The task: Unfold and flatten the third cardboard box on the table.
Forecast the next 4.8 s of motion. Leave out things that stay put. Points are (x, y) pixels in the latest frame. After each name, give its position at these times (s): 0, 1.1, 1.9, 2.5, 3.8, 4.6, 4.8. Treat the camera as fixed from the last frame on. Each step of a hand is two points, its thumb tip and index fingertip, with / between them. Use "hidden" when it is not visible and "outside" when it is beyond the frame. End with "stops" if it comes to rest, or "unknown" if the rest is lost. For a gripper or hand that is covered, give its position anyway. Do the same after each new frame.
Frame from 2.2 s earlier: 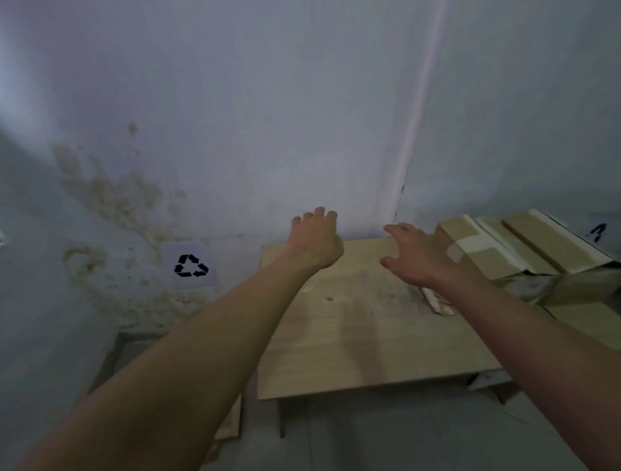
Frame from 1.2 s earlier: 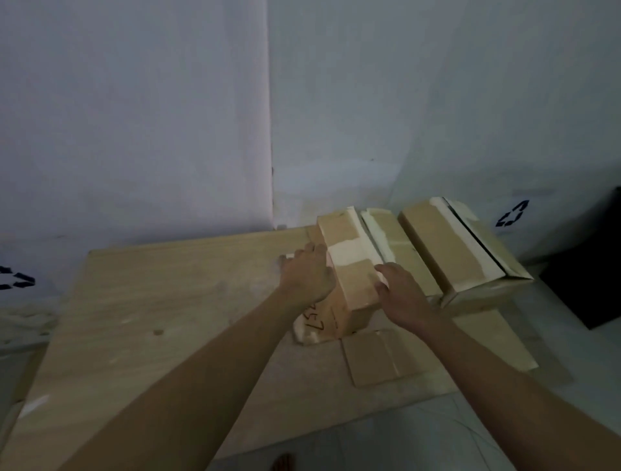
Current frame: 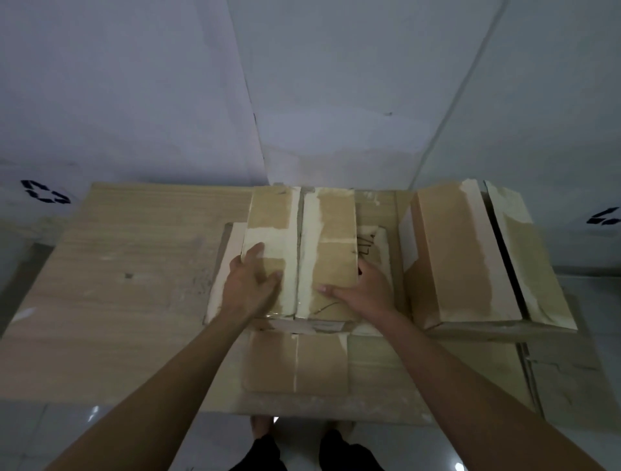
cardboard box with torn tape band and black printed mark: (299, 264) (289, 261) (275, 256) (281, 266) (275, 269) (249, 249) (242, 240)
left hand: (278, 270)/(260, 242) (287, 279)/(250, 235) (192, 252)/(175, 206) (218, 292)/(218, 275) (305, 196)/(291, 181) (309, 221)/(304, 224) (278, 198)/(274, 209)
right hand: (314, 287)/(341, 264) (360, 279)/(392, 245) (265, 273)/(278, 255) (244, 335)/(262, 331) (323, 236)/(336, 230) (347, 242)/(332, 250) (320, 228)/(306, 231)

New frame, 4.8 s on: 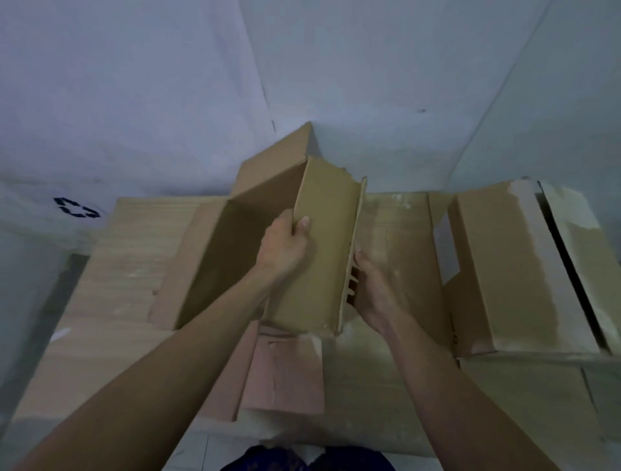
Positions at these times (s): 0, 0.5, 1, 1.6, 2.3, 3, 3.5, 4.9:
cardboard box with torn tape band and black printed mark: (267, 257) (167, 237) (130, 330) (81, 275) (137, 314) (137, 303) (124, 341) (210, 312)
left hand: (304, 216)/(301, 227) (120, 149)/(148, 160) (98, 280)/(134, 283) (3, 179)/(61, 189) (104, 251)/(133, 248) (45, 262)/(43, 287) (31, 323)/(32, 341) (162, 291)/(147, 287)
right hand: (352, 246)/(336, 249) (191, 198)/(208, 184) (107, 320)/(150, 292) (34, 214)/(94, 198) (82, 289)/(181, 250) (163, 364)/(148, 302) (141, 400)/(136, 363) (256, 312)/(283, 273)

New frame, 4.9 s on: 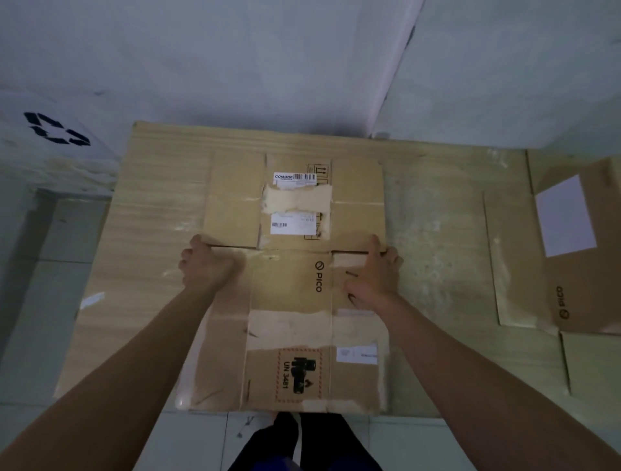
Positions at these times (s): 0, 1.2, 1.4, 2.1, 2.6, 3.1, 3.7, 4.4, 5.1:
cardboard box with torn tape band and black printed mark: (291, 280) (185, 277) (129, 289) (33, 266) (75, 264) (146, 273) (167, 268) stops
left hand: (233, 254)/(206, 247) outside outside outside outside (56, 232)/(55, 220) (99, 240)/(101, 236) (91, 240)/(94, 230) outside
right hand: (345, 281)/(374, 236) (179, 253)/(205, 186) (67, 287)/(88, 217) outside (24, 221)/(32, 186) (134, 245)/(145, 227) (156, 253)/(175, 235) (103, 252)/(119, 242) outside

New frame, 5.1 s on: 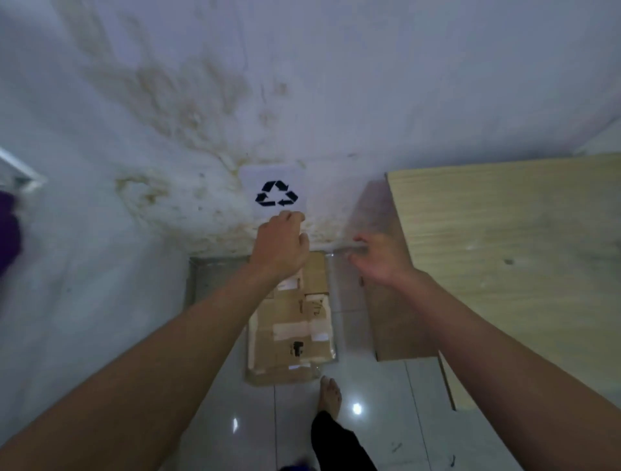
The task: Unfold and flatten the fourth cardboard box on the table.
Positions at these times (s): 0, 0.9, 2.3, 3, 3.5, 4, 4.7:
left hand: (303, 231)/(302, 217) outside outside outside outside outside outside
right hand: (350, 256)/(355, 241) outside outside outside outside outside outside

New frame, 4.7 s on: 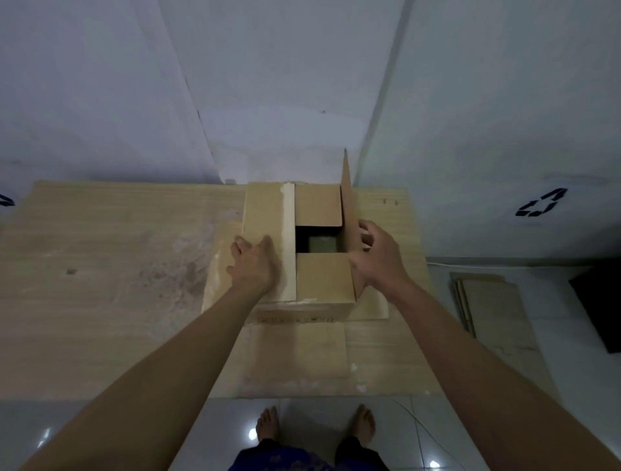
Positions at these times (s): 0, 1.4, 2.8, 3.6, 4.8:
cardboard box with large blank white label: (299, 251) (292, 257) (292, 259) (279, 259) (204, 177)
left hand: (273, 252)/(265, 242) (252, 261)/(225, 264) (318, 192)/(310, 178) (356, 224)/(344, 222) (135, 69)/(155, 70)
right hand: (343, 254)/(356, 222) (303, 284)/(305, 290) (343, 234)/(357, 210) (367, 240)/(377, 254) (173, 61)/(212, 42)

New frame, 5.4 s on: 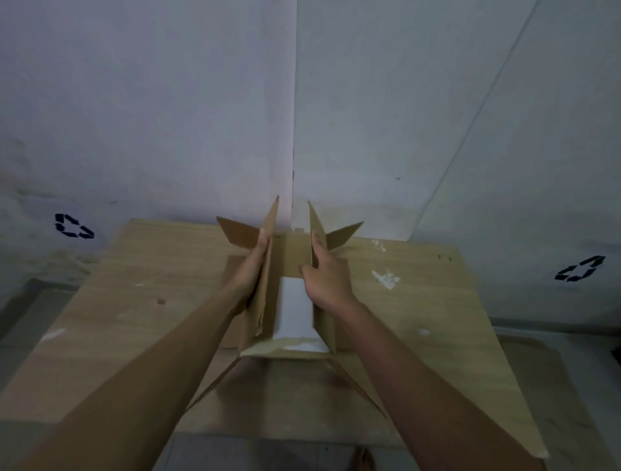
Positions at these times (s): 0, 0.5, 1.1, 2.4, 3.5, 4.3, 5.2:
cardboard box with large blank white label: (291, 296) (291, 293) (284, 337) (289, 328) (232, 277) outside outside
left hand: (267, 230)/(285, 247) (254, 248)/(260, 257) (214, 303)/(204, 308) (242, 304)/(220, 300) (147, 225)/(130, 217) outside outside
right hand: (305, 265)/(316, 229) (339, 269)/(343, 223) (301, 399)/(280, 352) (332, 311)/(352, 291) (284, 228)/(321, 198) (66, 197)/(106, 156) outside

